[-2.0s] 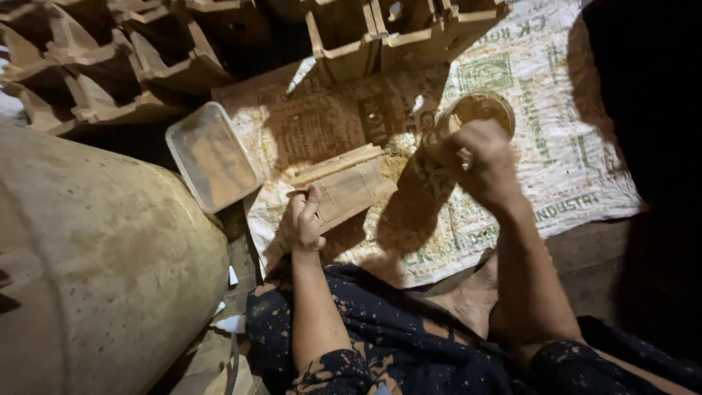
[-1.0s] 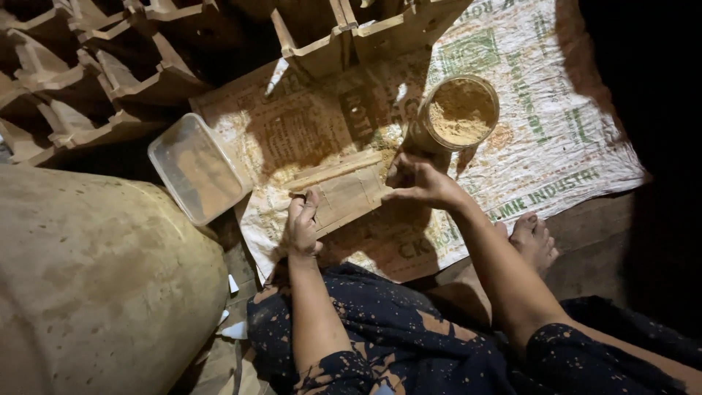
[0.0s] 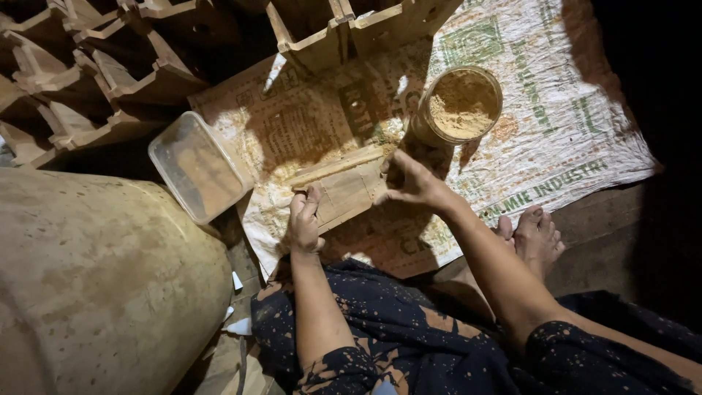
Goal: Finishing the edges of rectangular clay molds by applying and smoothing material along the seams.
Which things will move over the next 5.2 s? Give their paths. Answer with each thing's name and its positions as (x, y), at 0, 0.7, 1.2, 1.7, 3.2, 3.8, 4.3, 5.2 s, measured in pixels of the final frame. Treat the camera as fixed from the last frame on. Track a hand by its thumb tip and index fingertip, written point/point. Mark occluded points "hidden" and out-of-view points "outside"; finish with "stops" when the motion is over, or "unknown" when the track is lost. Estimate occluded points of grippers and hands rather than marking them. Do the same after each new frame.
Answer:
left hand: (308, 185)/(306, 184) (307, 188)/(311, 200) (312, 190)/(317, 206) (311, 184)/(314, 202) (314, 172)/(312, 176) (318, 176)/(311, 177) (305, 183)/(310, 179) (319, 188)/(303, 179)
right hand: (382, 193)/(384, 167) (445, 122)/(441, 123) (453, 117)/(455, 122) (369, 191)/(367, 191) (342, 222)/(341, 203) (360, 208)/(361, 197) (359, 204)/(363, 191) (456, 123)/(464, 120)

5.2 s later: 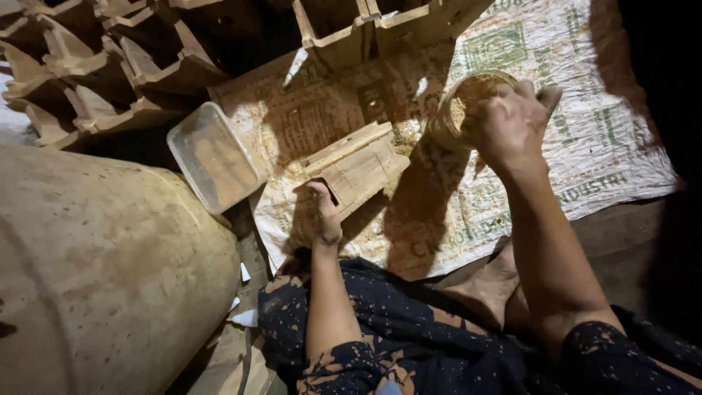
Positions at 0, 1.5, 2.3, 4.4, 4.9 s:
left hand: (332, 183)/(316, 172) (329, 184)/(322, 180) (317, 188)/(326, 191) (321, 196)/(320, 186) (323, 197)/(326, 190)
right hand: (475, 125)/(484, 123) (363, 211)/(351, 208) (462, 100)/(470, 114) (393, 188)/(376, 186) (399, 178)/(384, 173)

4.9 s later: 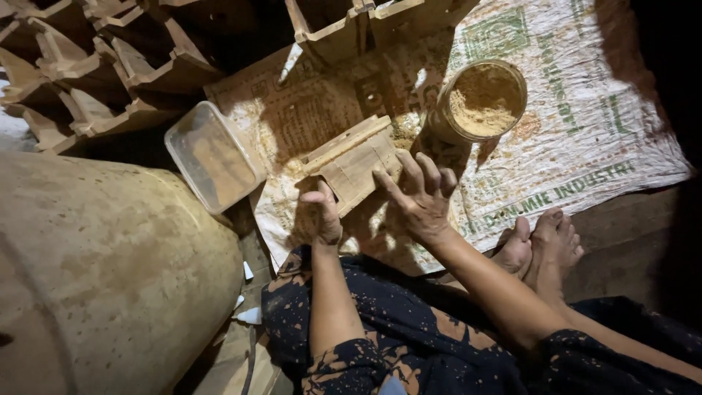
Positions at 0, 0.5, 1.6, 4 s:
right hand: (396, 176)/(381, 172) (363, 204)/(349, 203) (390, 173)/(384, 174) (432, 144)/(432, 143)

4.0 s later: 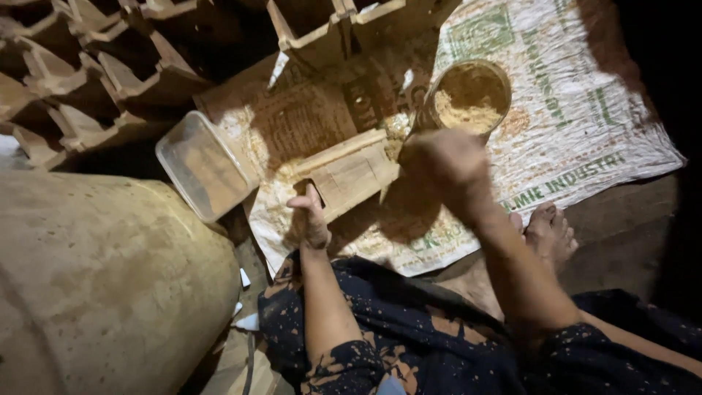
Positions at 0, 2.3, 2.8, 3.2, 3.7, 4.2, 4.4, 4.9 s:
rectangular tan mold: (348, 172) (342, 173) (344, 172) (344, 171) (337, 167) (332, 169) (327, 169) (334, 166)
small white glue bottle: hidden hidden hidden hidden hidden hidden (515, 121) (442, 147)
left hand: (309, 198)/(308, 197) (300, 201)/(296, 180) (302, 198)/(305, 178) (291, 199)/(319, 188) (295, 195)/(289, 198) (278, 213)/(281, 221) (294, 198)/(289, 184) (298, 191)/(314, 201)
right hand: (422, 146)/(421, 146) (390, 171)/(394, 154) (384, 170)/(388, 143) (391, 154)/(400, 139) (446, 186)/(452, 184) (479, 140)/(501, 118) (502, 118)/(509, 122) (433, 148)/(438, 135)

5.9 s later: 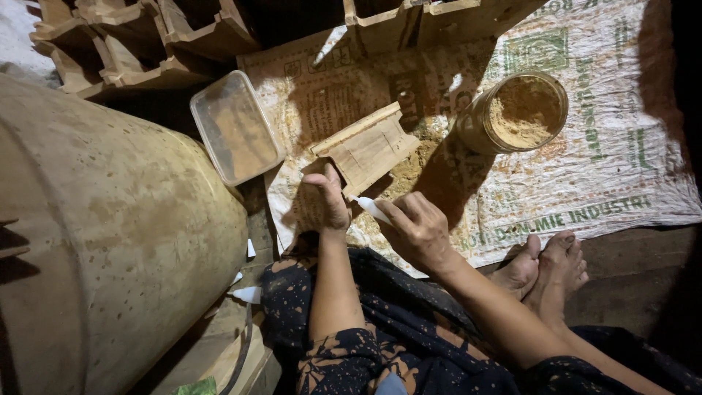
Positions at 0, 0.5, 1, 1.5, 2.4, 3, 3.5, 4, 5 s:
left hand: (306, 179)/(333, 173) (317, 178)/(333, 185) (324, 167)/(340, 184) (324, 171)/(336, 186) (328, 167)/(340, 182) (323, 169)/(339, 184) (321, 170)/(339, 184) (319, 174)/(337, 185) (328, 170)/(334, 184)

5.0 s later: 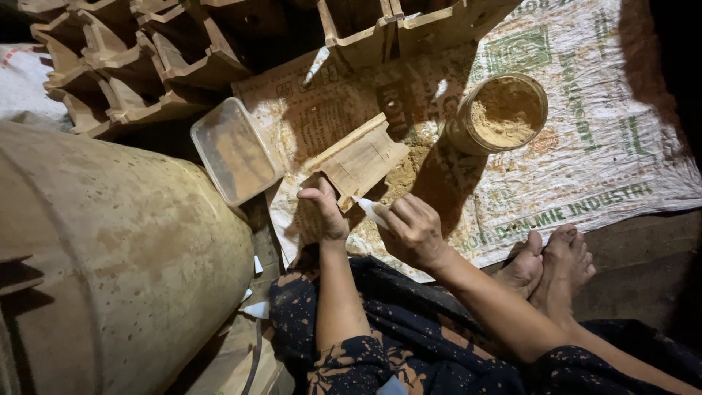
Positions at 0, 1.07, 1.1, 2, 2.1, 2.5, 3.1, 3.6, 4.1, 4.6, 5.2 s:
small white glue bottle: (374, 212) (383, 206) (383, 206) (388, 199) (391, 197) (396, 193) (403, 188) (408, 184) (413, 179) (416, 175) (425, 167)
left hand: (323, 183)/(331, 196) (295, 198)/(331, 168) (295, 198)/(330, 167) (329, 183)/(322, 182) (322, 188)/(331, 190) (307, 189)/(332, 204) (298, 199)/(325, 181) (300, 196)/(331, 192) (327, 191)/(319, 173) (299, 201)/(323, 174) (333, 188)/(315, 173)
right hand: (384, 210)/(382, 211) (392, 204)/(387, 204) (392, 205)/(387, 204) (395, 200)/(394, 198) (395, 198)/(394, 196) (400, 193)/(399, 192) (405, 189)/(408, 187) (412, 184)/(413, 181) (417, 180)/(419, 177) (419, 176)/(424, 173) (429, 179)/(431, 165)

